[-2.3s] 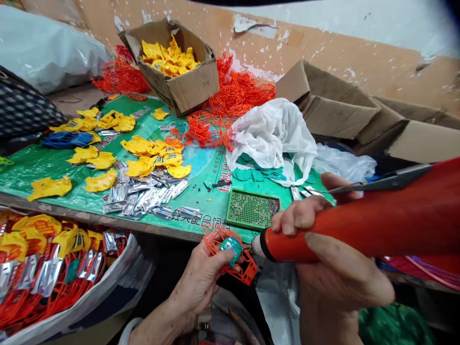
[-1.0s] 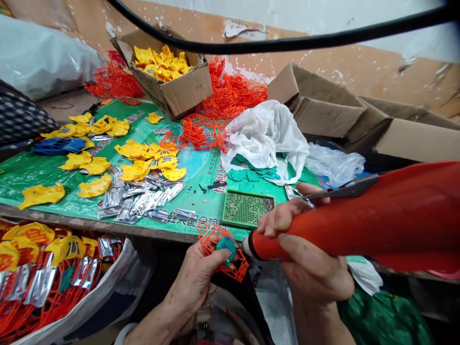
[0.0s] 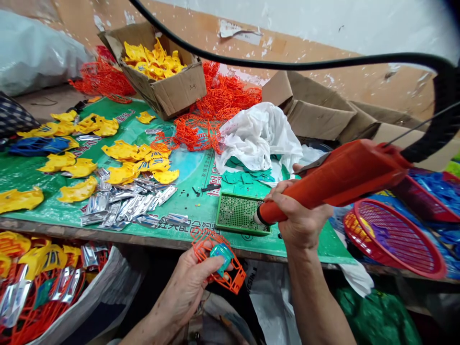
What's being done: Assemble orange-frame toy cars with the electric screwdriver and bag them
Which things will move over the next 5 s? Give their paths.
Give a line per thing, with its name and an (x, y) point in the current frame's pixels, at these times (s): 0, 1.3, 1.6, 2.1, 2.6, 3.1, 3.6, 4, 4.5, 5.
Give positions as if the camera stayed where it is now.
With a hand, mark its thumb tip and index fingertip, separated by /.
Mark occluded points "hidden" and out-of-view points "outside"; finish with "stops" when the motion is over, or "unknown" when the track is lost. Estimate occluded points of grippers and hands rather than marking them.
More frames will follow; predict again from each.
red electric screwdriver: (332, 180) (337, 254) (333, 251) (339, 251) (330, 239) (336, 244) (339, 248) (341, 284) hidden (335, 169)
left hand: (227, 257)/(225, 251) (223, 252)/(229, 247) (223, 251)/(229, 247) (224, 254)/(227, 249) (225, 255)/(227, 249) (224, 256)/(227, 249) (226, 255)/(227, 251) (228, 252)/(229, 251) (227, 248)/(231, 246) (224, 254)/(220, 232)
right hand: (275, 191)/(292, 187) (289, 267)/(309, 198) (287, 268)/(306, 206) (287, 270)/(299, 203) (280, 259)/(289, 200) (281, 262)/(299, 208) (276, 263)/(297, 205) (267, 278)/(293, 217) (254, 279)/(280, 233) (265, 190)/(280, 183)

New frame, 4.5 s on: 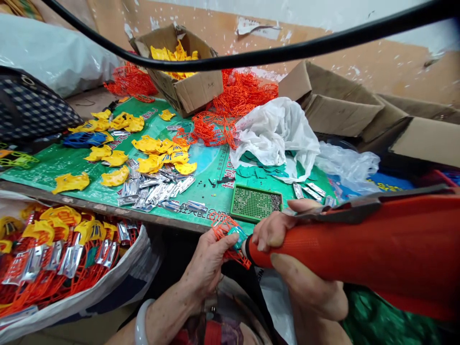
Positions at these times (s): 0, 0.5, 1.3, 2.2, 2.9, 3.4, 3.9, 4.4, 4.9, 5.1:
red electric screwdriver: hidden (370, 149) (350, 83) stops
orange toy car frame with teal insert: (232, 241) (234, 237) (231, 240) (218, 240) (217, 238) (227, 235) (233, 235) stops
silver toy car side piece: hidden hidden hidden (231, 244) (220, 253) (229, 257) (236, 260) hidden hidden hidden
left hand: (244, 230)/(247, 230) (241, 235)/(236, 218) (229, 246)/(231, 230) (221, 256)/(230, 232) (226, 251)/(240, 245) (218, 262)/(235, 257) (221, 265)/(240, 256) (223, 264)/(241, 259) (224, 258)/(240, 255) (225, 258)/(241, 258)
right hand: (273, 246)/(298, 208) (284, 173)/(298, 169) unknown

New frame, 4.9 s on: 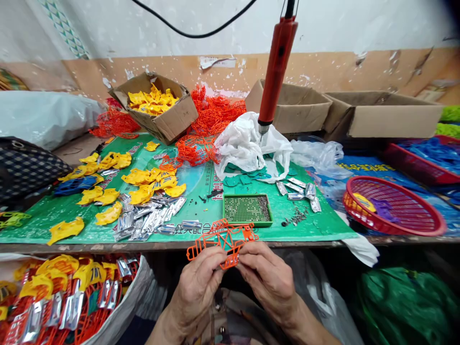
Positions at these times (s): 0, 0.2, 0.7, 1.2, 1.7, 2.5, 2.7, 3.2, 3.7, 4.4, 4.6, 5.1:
red electric screwdriver: (275, 74) (275, 74) (275, 74) (275, 74) (275, 74) (275, 74) (275, 74) (275, 74) (250, 113) (243, 118) (261, 139) (270, 157)
orange toy car frame with teal insert: (224, 242) (225, 243) (225, 248) (230, 245) (229, 245) (226, 301) (230, 296) (217, 265) (216, 265) (225, 269) (227, 267) (231, 265)
silver toy car side piece: hidden hidden hidden hidden hidden (232, 310) (227, 293) (216, 257) (217, 256) (225, 260) (227, 259) (230, 258)
left hand: (221, 268)/(232, 261) (221, 267)/(233, 262) (223, 270)/(233, 267) (216, 269)/(221, 264) (217, 271)/(224, 272) (234, 315)/(230, 331) (242, 308)/(237, 323) (224, 260)/(230, 259) (222, 260)/(231, 256) (232, 265)/(238, 267) (235, 264)/(241, 269) (238, 263)/(244, 266)
right hand: (242, 264)/(235, 266) (242, 264)/(235, 265) (241, 265)/(232, 263) (247, 265)/(237, 262) (245, 265)/(236, 259) (226, 313)/(237, 315) (224, 312)/(238, 308) (280, 149)/(301, 120) (238, 151)/(241, 135) (232, 165)/(238, 152) (242, 174)/(252, 173) (248, 184)/(255, 183)

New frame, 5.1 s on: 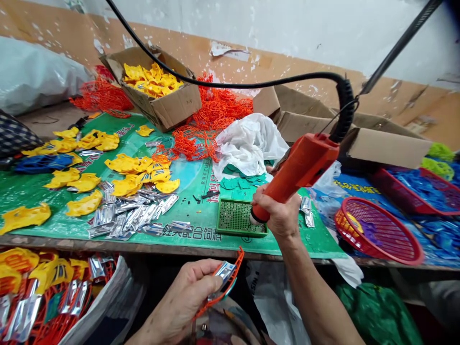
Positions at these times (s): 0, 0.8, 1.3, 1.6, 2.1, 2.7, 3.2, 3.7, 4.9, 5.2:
red electric screwdriver: (295, 175) (293, 178) (294, 181) (329, 177) hidden hidden hidden hidden (351, 196) (316, 185)
orange toy car frame with teal insert: (224, 282) (224, 279) (224, 283) (227, 283) (222, 295) (219, 305) (220, 303) (221, 306) (207, 267) (208, 253)
silver toy car side piece: (224, 273) (224, 271) (223, 273) (227, 275) (225, 285) (223, 290) (224, 288) (224, 291) (204, 263) (207, 249)
left hand: (233, 282)/(238, 283) (231, 278)/(236, 282) (232, 276)/(236, 276) (229, 287)/(238, 281) (227, 301)/(238, 294) (229, 302)/(234, 299) (229, 301)/(233, 297) (231, 303)/(232, 304) (209, 269)/(211, 253) (213, 254)/(211, 242)
right hand: (254, 194)/(260, 193) (254, 196)/(259, 193) (253, 197)/(260, 195) (271, 199)/(279, 191) (250, 268)/(266, 193) (238, 277)/(257, 205) (236, 271)/(250, 209) (235, 278)/(242, 254) (277, 206)/(284, 205) (263, 202)/(270, 202)

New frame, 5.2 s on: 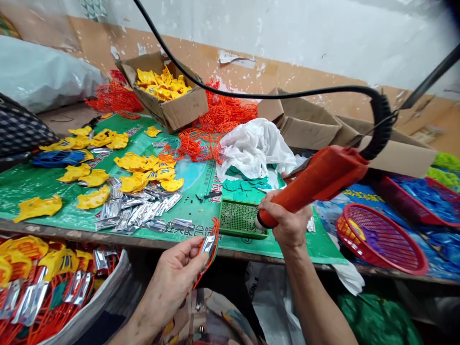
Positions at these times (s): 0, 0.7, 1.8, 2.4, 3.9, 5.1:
red electric screwdriver: (313, 184) (301, 186) (231, 218) (214, 220) hidden (237, 184)
orange toy car frame with teal insert: (208, 249) (212, 251) (199, 260) (197, 264) (197, 268) hidden
silver toy car side piece: (208, 245) (212, 247) (205, 253) (205, 256) (207, 254) hidden
left hand: (213, 250)/(212, 240) (215, 250)/(215, 246) (212, 249)/(211, 259) (207, 251)/(210, 258) (215, 251)/(214, 259) (226, 301)/(237, 287)
right hand: (264, 202)/(271, 202) (258, 203)/(264, 203) (217, 237)/(241, 180) (206, 240)/(227, 190) unknown

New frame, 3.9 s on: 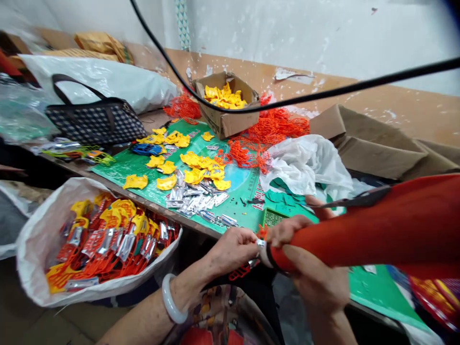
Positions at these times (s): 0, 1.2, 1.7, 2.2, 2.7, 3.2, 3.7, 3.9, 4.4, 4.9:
red electric screwdriver: hidden (336, 192) (348, 173) (343, 160) stops
orange toy car frame with teal insert: (248, 259) hidden (269, 290) (239, 280) (203, 268) (201, 259) (208, 245) (208, 244) (210, 238) (203, 232)
silver toy car side piece: (257, 249) hidden hidden hidden (210, 252) hidden hidden hidden hidden hidden
silver toy car side piece: hidden hidden hidden hidden (229, 221) (216, 249) (214, 253) (215, 250) (214, 246) (217, 228)
left hand: (266, 249)/(262, 256) (260, 303)/(270, 294) (259, 302)/(263, 304) unknown

